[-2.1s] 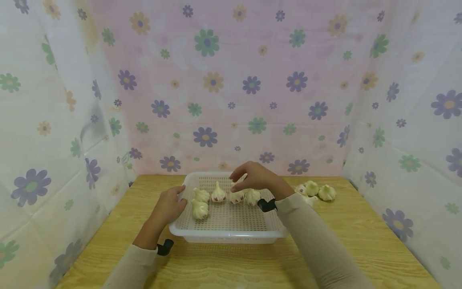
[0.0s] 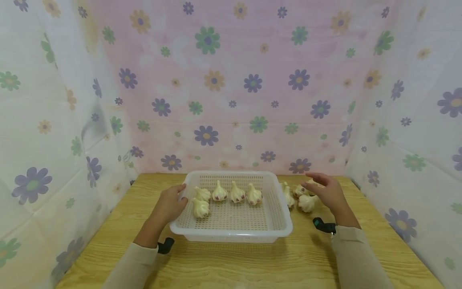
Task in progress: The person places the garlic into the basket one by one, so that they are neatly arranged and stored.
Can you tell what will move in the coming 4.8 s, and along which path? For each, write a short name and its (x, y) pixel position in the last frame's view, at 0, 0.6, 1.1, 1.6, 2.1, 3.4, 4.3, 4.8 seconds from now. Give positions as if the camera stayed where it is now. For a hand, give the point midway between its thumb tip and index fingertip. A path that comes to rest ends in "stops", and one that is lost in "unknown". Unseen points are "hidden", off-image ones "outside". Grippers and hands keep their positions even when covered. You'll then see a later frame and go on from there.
white garlic bulb: (306, 203) (306, 203) (306, 203) (306, 204) (306, 204) (306, 190) (286, 172) (272, 171)
right hand: (310, 179) (315, 191) (314, 197) (312, 199) (311, 199) (312, 188) (291, 171) (277, 171)

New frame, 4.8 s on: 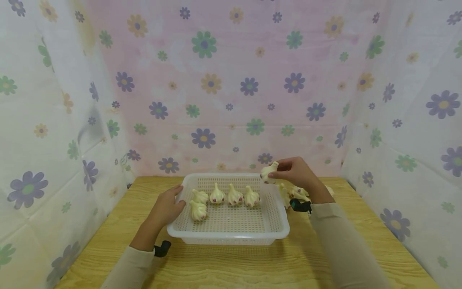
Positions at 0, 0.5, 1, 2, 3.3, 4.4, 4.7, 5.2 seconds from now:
white garlic bulb: (269, 173) (251, 177) (237, 186) (223, 199) (217, 209) stops
right hand: (274, 173) (257, 178) (242, 182) (226, 197) (219, 205) (222, 200) (223, 191) (238, 183)

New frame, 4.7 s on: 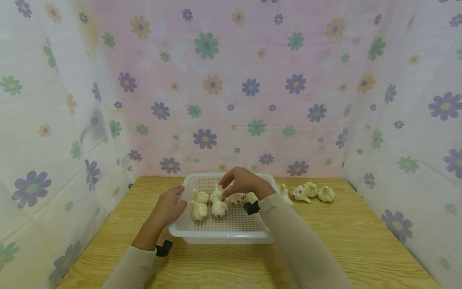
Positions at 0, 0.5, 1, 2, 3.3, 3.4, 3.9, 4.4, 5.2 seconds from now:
white garlic bulb: (287, 201) (287, 201) (287, 201) (287, 201) (286, 199) (286, 199) (287, 199) (287, 196) (285, 189)
right hand: (224, 191) (239, 183) (268, 175) (295, 184) (291, 199) (291, 200) (291, 200) (293, 197) (291, 189)

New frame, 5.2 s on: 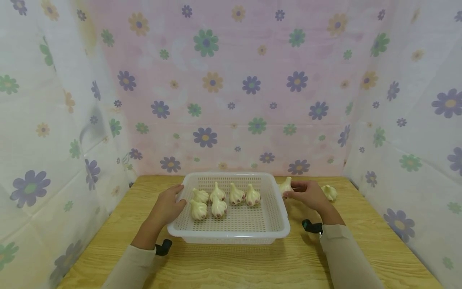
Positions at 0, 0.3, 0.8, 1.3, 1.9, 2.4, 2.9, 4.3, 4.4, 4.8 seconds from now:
white garlic bulb: (286, 189) (286, 185) (284, 178) (277, 172) (258, 173) (244, 180) (238, 192) (234, 208) stops
right hand: (292, 188) (291, 185) (289, 178) (282, 173) (262, 174) (250, 180) (244, 191) (245, 209) stops

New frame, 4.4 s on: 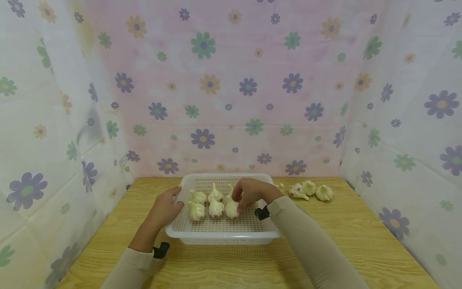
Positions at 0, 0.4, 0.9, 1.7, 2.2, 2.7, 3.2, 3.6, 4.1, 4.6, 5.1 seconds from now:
right hand: (242, 209) (241, 208) (241, 207) (250, 190) (270, 180) (296, 171) (317, 174) (324, 182) (324, 188) (326, 190) (329, 192)

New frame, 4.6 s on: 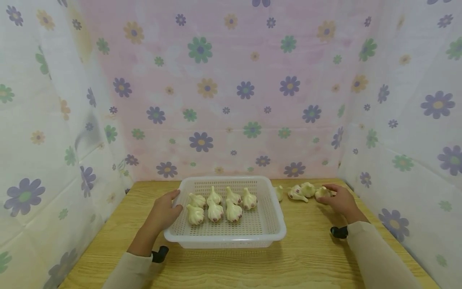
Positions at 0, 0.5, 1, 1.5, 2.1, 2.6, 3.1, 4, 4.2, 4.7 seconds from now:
white garlic bulb: (323, 194) (324, 195) (324, 194) (320, 187) (309, 177) (296, 173) (283, 175) (253, 190) (250, 196) (250, 206)
right hand: (325, 192) (328, 193) (330, 189) (328, 181) (317, 172) (306, 168) (290, 170) (258, 185) (255, 190) (252, 201)

